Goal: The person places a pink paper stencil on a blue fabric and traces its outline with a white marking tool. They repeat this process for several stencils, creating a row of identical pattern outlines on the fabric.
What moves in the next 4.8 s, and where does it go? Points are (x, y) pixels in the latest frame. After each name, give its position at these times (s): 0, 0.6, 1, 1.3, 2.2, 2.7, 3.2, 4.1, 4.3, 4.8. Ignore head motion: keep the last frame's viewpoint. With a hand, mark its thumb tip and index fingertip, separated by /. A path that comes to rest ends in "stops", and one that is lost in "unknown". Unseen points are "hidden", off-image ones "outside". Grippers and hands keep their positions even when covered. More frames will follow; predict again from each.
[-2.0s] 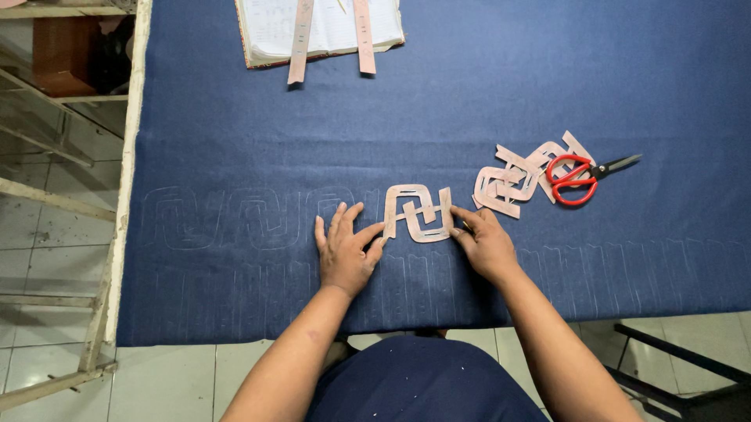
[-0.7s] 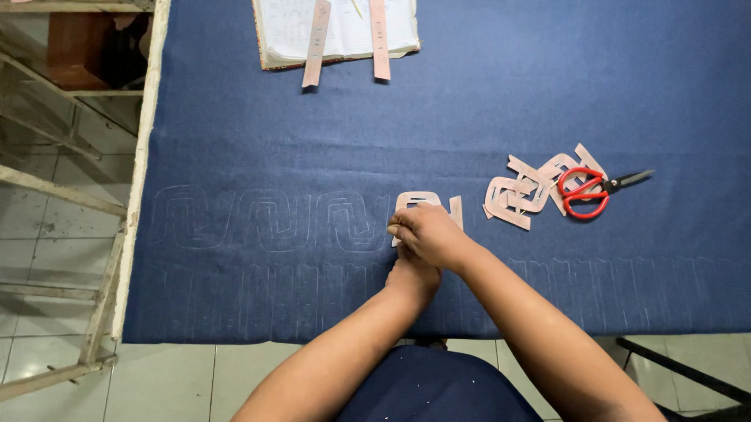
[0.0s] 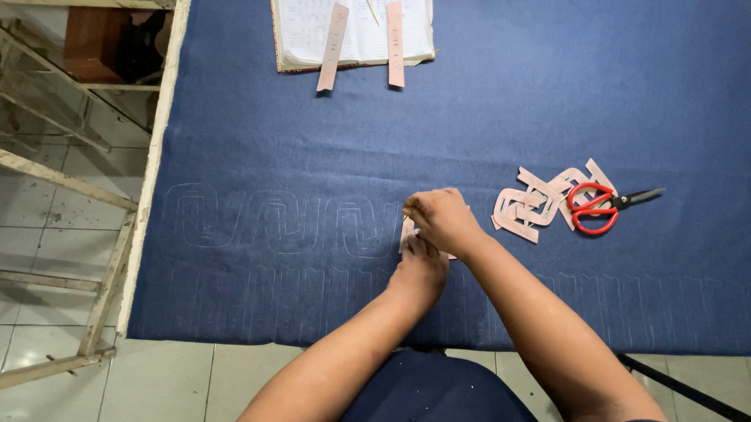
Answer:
small marking chalk: (406, 209) (436, 193) (454, 210) (463, 221) (450, 238) (449, 222) (450, 218) (427, 226) (422, 235) (414, 250)
left hand: (441, 254)/(431, 234) (436, 260)/(440, 238) (434, 262)/(441, 237) (430, 262)/(433, 238) (416, 249)/(429, 241) (403, 243)/(410, 228) (406, 246)/(403, 240) stops
right hand: (407, 206)/(409, 206) (435, 192)/(436, 191) (454, 210)/(455, 207) (462, 222)/(462, 218) (453, 242)/(453, 236) (449, 225)/(450, 221) (450, 220)/(452, 217) (428, 231)/(425, 228) (425, 240)/(423, 234) (421, 255)/(416, 248)

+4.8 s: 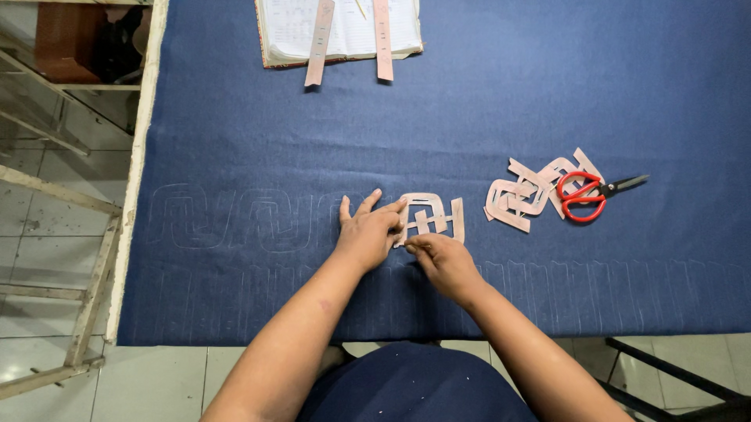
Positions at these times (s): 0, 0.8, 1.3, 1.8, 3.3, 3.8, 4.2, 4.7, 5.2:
small marking chalk: (407, 245) (418, 234) (421, 212) (433, 205) (457, 209) (462, 196) (466, 202) (465, 241) (464, 245)
left hand: (398, 237)/(397, 233) (398, 234)/(398, 232) (398, 237)/(400, 227) (408, 235)/(417, 225) (423, 233)/(435, 215) (422, 233)/(436, 213) (428, 234)/(446, 220) stops
right hand: (414, 250)/(410, 243) (421, 238)/(419, 232) (422, 214)/(423, 210) (431, 206)/(433, 203) (458, 211)/(459, 208) (461, 196)/(462, 194) (465, 206)/(466, 202) (464, 244)/(467, 239) (462, 249)/(464, 244)

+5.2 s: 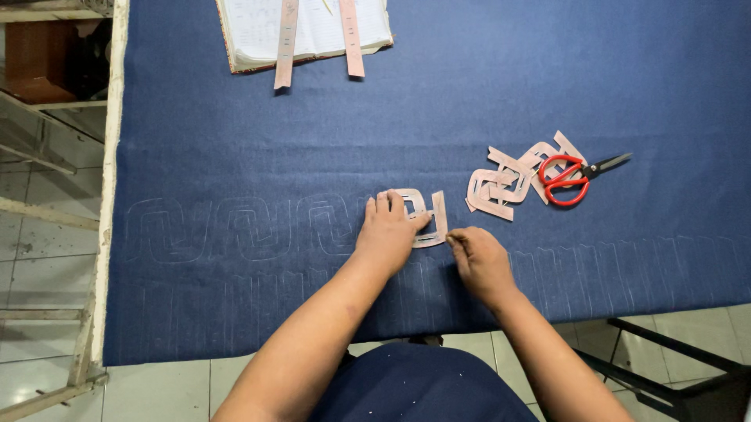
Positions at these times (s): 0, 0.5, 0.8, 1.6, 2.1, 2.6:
small marking chalk: (449, 238) (425, 244) (403, 220) (440, 233) (438, 235) (428, 203)
left hand: (410, 225)/(428, 213) (390, 229)/(401, 212) (387, 229)/(393, 215) (406, 238)/(397, 216) (406, 239)/(396, 215) (406, 237)/(389, 196)
right hand: (448, 242)/(450, 236) (424, 249)/(426, 242) (407, 229)/(406, 223) (444, 235)/(443, 230) (436, 240)/(436, 234) (432, 208)/(429, 204)

